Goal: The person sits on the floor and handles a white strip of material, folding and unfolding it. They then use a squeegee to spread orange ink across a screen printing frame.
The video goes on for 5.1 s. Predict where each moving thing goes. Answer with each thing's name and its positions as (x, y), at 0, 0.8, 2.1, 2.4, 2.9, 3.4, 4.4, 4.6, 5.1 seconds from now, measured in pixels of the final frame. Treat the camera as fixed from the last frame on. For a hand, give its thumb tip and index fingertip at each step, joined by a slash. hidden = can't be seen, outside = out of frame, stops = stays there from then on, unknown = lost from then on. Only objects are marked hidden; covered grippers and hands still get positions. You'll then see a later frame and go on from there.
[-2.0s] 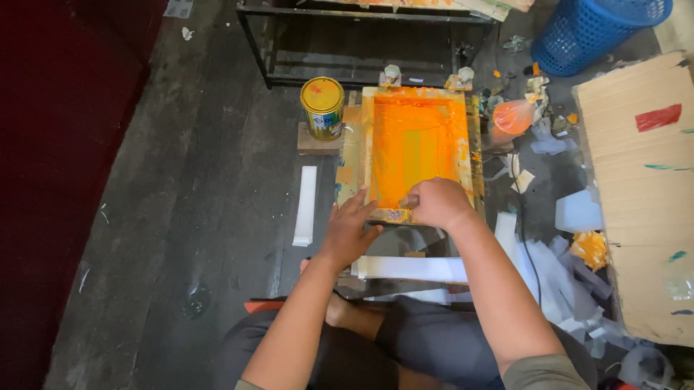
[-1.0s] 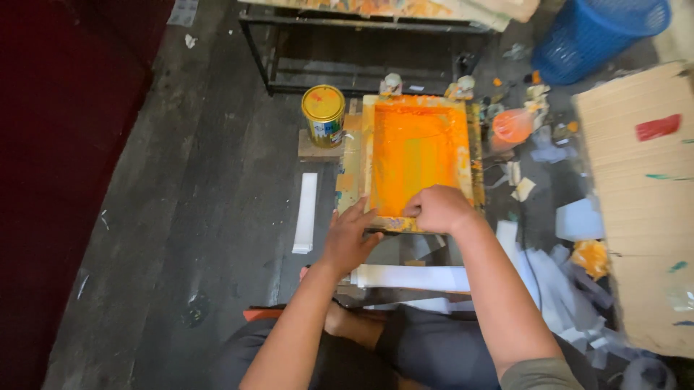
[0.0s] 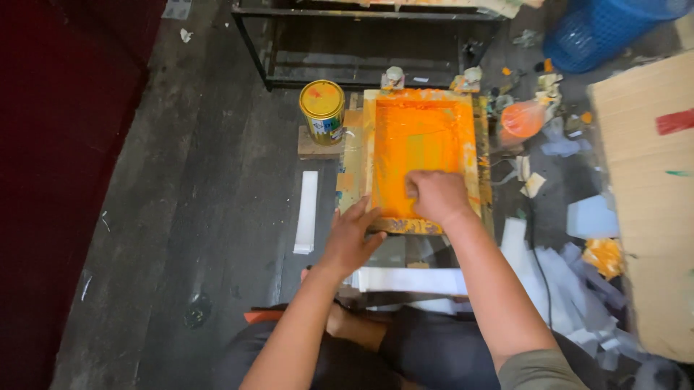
wooden squeegee: (423, 187) (423, 153) (419, 159) (422, 209) (428, 171) (421, 174) (428, 163) (428, 182) (427, 215)
left hand: (385, 236)/(381, 208) (385, 229)/(379, 206) (384, 229)/(377, 202) (385, 243)/(375, 212) (394, 228)/(376, 200) (390, 203)/(376, 171) (388, 184)/(376, 160) (385, 202)/(375, 174) (379, 248)/(371, 218)
right hand: (422, 200)/(410, 185) (422, 163)/(412, 149) (415, 167)/(407, 147) (418, 225)/(410, 210) (428, 180)/(418, 172) (421, 191)/(410, 162) (430, 172)/(421, 149) (430, 193)/(419, 168) (428, 225)/(418, 210)

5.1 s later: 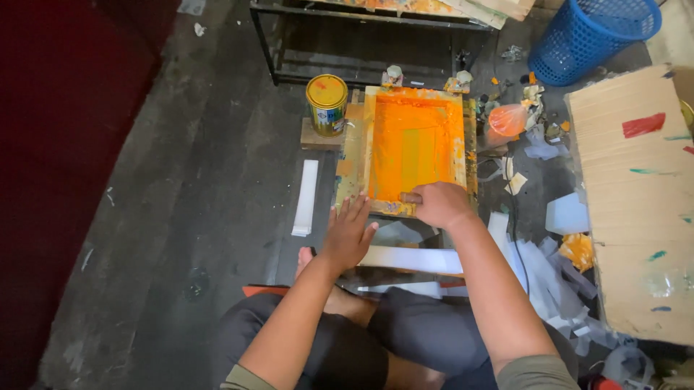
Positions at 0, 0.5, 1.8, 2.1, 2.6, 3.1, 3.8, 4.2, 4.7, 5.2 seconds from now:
wooden squeegee: (420, 198) (419, 158) (415, 177) (430, 208) (459, 200) (454, 203) (456, 199) (470, 179) (475, 172) (475, 171)
orange-inked screen printing frame: (414, 151) (414, 151) (414, 151) (414, 151) (414, 151) (414, 151) (412, 149) (415, 139) stops
left hand: (375, 224)/(369, 199) (384, 181)/(376, 159) (386, 199)/(375, 176) (375, 239)/(368, 215) (377, 224)/(368, 204) (375, 215)/(368, 192) (359, 218)/(351, 184) (365, 216)/(357, 196) (406, 224)/(411, 198) (395, 231)/(397, 229)
right hand: (420, 206)/(412, 194) (418, 171)/(408, 144) (419, 183)/(405, 164) (441, 212)/(423, 199) (468, 207)/(450, 191) (443, 223)/(442, 190) (432, 215)/(436, 192) (442, 201)/(455, 181) (445, 195)/(470, 171) (444, 195)/(466, 173)

